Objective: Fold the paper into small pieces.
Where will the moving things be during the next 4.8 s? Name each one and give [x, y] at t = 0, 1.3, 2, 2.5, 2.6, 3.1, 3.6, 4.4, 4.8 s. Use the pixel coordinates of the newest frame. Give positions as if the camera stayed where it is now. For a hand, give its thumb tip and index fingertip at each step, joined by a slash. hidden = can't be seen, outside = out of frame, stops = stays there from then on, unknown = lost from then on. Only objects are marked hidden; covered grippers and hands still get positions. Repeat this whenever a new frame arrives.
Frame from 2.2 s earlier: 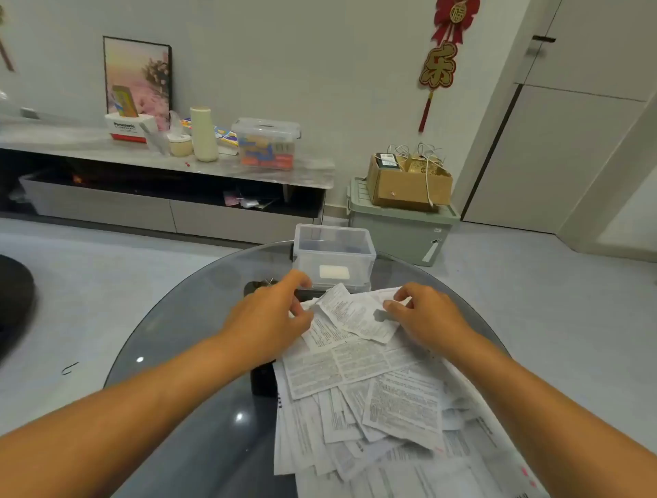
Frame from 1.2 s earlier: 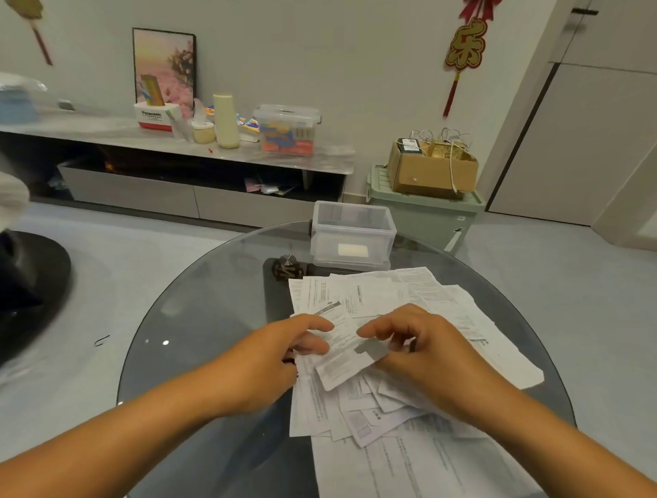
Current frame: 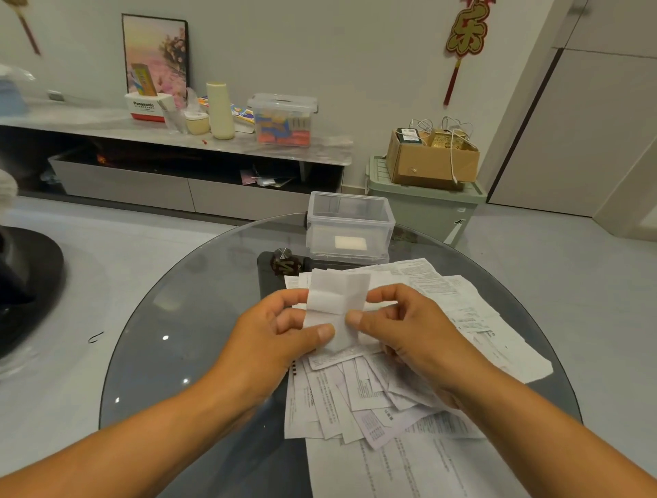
small white paper slip: [336, 306] [341, 331] [281, 317] [229, 307] [225, 301] [211, 318] stops
leaflet with bold title and green text: [326, 287] [326, 287] [326, 287] [328, 292] [328, 297] [353, 399] [362, 365] [349, 340] [345, 355]
left hand: [328, 331]/[321, 298] [326, 340]/[330, 321] [270, 317]/[274, 297] [273, 340]/[259, 313] [276, 337]/[252, 298] [318, 398]/[335, 375] [332, 358]/[313, 371] [330, 342]/[319, 263] [335, 369]/[339, 312]
right hand: [348, 312]/[360, 303] [345, 323]/[336, 309] [357, 300]/[355, 296] [347, 299]/[347, 308] [351, 294]/[346, 302] [374, 386]/[378, 373] [387, 363]/[413, 384] [376, 326]/[380, 279] [368, 354]/[358, 310]

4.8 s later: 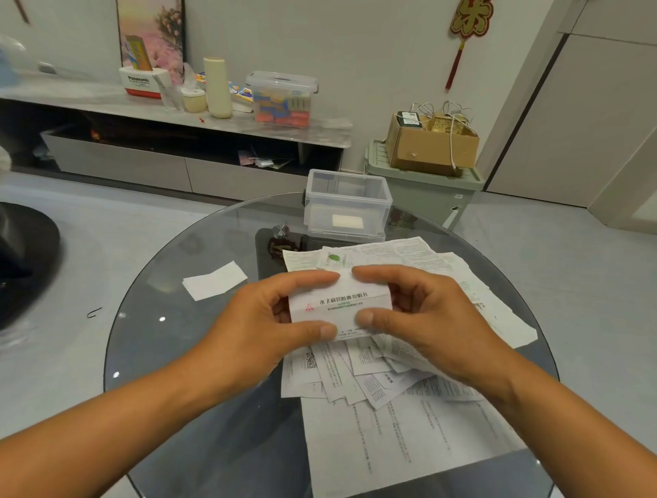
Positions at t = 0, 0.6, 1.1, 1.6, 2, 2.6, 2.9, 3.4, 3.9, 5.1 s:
leaflet with bold title and green text: [341, 306] [347, 305] [346, 309] [350, 304] [287, 324] [215, 313] [216, 311] [218, 309] stops
narrow leaflet with green logo: [354, 258] [354, 258] [354, 258] [354, 258] [354, 258] [349, 262] [354, 255] [297, 258] [315, 301] [320, 308]
left hand: [330, 332]/[335, 279] [333, 307]/[346, 296] [340, 319]/[338, 286] [348, 323]/[339, 294] [273, 312]/[273, 312] [283, 359]/[246, 301] [290, 329]/[256, 270] [310, 299]/[302, 260] [315, 310]/[316, 298] [305, 280]/[325, 301]
right hand: [362, 317]/[353, 278] [362, 296]/[351, 296] [357, 289]/[354, 292] [340, 306]/[333, 309] [345, 285]/[334, 264] [347, 285]/[367, 247] [376, 264]/[379, 273] [336, 291]/[328, 287] [328, 306]/[330, 308] [335, 298]/[347, 300]

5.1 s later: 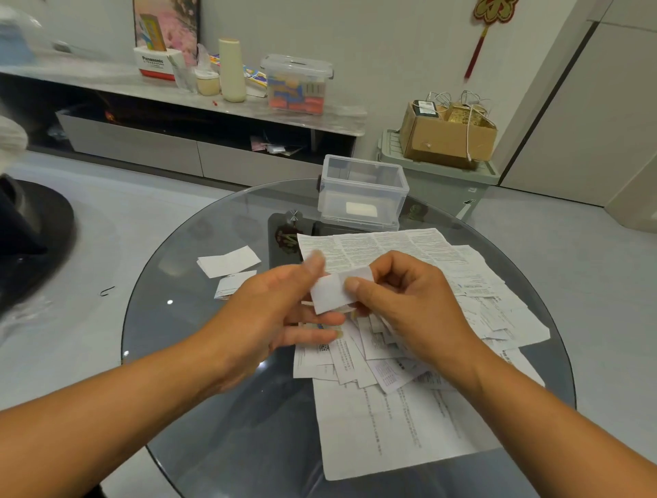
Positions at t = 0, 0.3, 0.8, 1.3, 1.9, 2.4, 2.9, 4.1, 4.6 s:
narrow leaflet with green logo: [339, 291] [336, 295] [317, 302] [219, 313] stops
large densely printed leaflet: [364, 253] [364, 253] [364, 253] [364, 253] [364, 261] [416, 293] [417, 301] [434, 304] [455, 245]
left hand: [323, 263]/[340, 285] [326, 287]/[334, 300] [299, 293]/[286, 316] [222, 296]/[206, 287] [318, 295]/[319, 208] [353, 291]/[346, 295] [392, 343]/[404, 292] [399, 328]/[413, 296] [405, 280]/[424, 266]
right hand: [351, 283]/[362, 285] [339, 298]/[341, 281] [354, 278]/[345, 259] [341, 306]/[360, 260] [381, 269]/[366, 279] [458, 288]/[457, 314] [423, 303]/[443, 252] [452, 280]/[451, 253] [448, 265]/[431, 252]

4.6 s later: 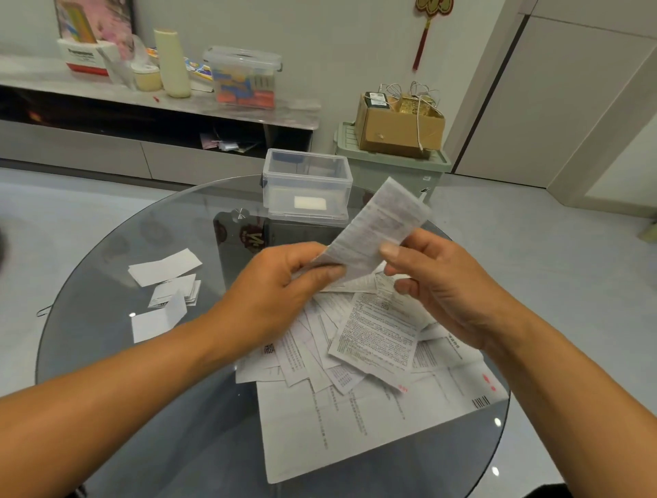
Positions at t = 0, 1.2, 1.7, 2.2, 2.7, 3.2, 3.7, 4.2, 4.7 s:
large densely printed leaflet: [370, 231] [317, 291] [284, 299] [197, 296] [82, 345] [93, 331] [103, 317] stops
small printed paper slip: [324, 260] [324, 260] [324, 260] [324, 260] [324, 260] [304, 272] [299, 267] [303, 304] [308, 301]
left hand: [341, 270]/[359, 255] [300, 277]/[321, 273] [275, 285]/[278, 280] [205, 277]/[210, 264] [109, 326]/[104, 312] [157, 267]/[158, 256] [277, 293]/[288, 246] [290, 317]/[299, 293] [311, 319]/[298, 259]
right hand: [379, 251]/[366, 240] [352, 291]/[336, 283] [300, 286]/[299, 293] [242, 296]/[238, 301] [279, 272]/[274, 278] [321, 279]/[325, 263] [312, 272]/[314, 284] [326, 318]/[327, 314] [327, 300]/[336, 271]

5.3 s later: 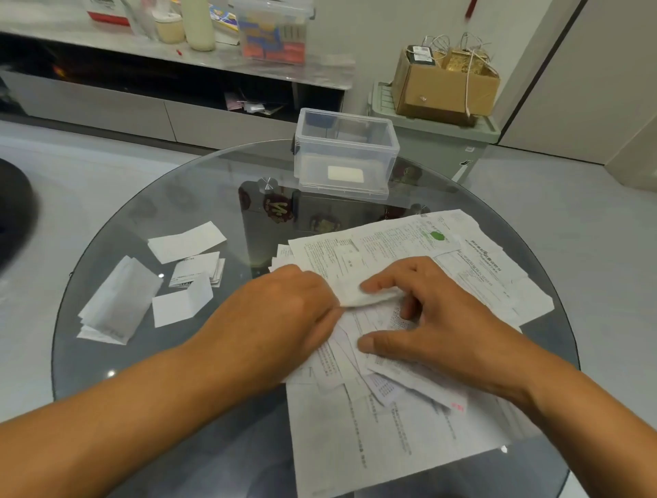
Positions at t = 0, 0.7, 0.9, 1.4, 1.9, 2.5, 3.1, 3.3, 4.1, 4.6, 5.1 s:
small printed paper slip: [364, 296] [348, 275] [353, 271] [341, 291] [203, 232] [211, 240] [155, 264] stops
printed leaflet with pink corner mark: [416, 378] [416, 378] [416, 378] [416, 378] [416, 378] [416, 378] [394, 357] [391, 350] [334, 282] [335, 281] [343, 288]
left hand: [350, 303]/[334, 317] [341, 298]/[342, 293] [335, 284]/[333, 259] [338, 294]/[328, 266] [200, 234]/[202, 216] [212, 223]/[221, 217] [325, 288]/[342, 237] [349, 338]/[382, 277] [338, 273]/[308, 227] [328, 289]/[327, 267] [330, 285]/[336, 291]
right hand: [360, 339]/[364, 296] [361, 271]/[368, 236] [357, 269]/[359, 237] [330, 299]/[336, 274] [357, 254]/[351, 251] [404, 257]/[404, 248] [397, 304]/[398, 277] [395, 262]/[396, 249] [348, 285]/[367, 204] [356, 295]/[352, 279] [356, 273]/[374, 254]

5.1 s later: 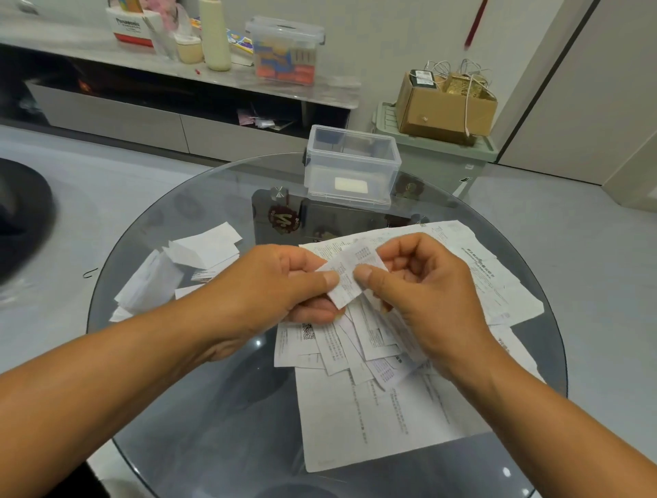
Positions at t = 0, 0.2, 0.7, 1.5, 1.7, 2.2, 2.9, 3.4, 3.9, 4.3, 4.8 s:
printed leaflet with pink corner mark: [350, 273] [341, 270] [243, 267] [226, 271] [222, 272] [222, 272] [222, 272] [222, 272] [222, 272] [222, 272] hidden
small leaflet with green dot: [400, 241] [400, 241] [385, 250] [363, 264] [361, 303] [374, 284] [380, 280] [374, 275] [367, 270] [360, 287] [214, 335]
left hand: [336, 280]/[341, 286] [326, 260]/[350, 274] [254, 260]/[252, 258] [318, 291]/[333, 217] [330, 345]/[353, 283] [366, 299]/[348, 280] [365, 272]/[359, 284] [366, 275]/[356, 240] [362, 281]/[365, 246] [354, 276]/[348, 272] [225, 309]/[217, 297]
right hand: [360, 269]/[377, 253] [343, 287]/[344, 273] [365, 250]/[364, 241] [365, 265]/[354, 262] [371, 326]/[364, 318] [375, 292]/[393, 241] [388, 277]/[394, 292] [383, 266]/[390, 234] [367, 275]/[363, 267] [362, 262]/[343, 287] [353, 252]/[349, 278]

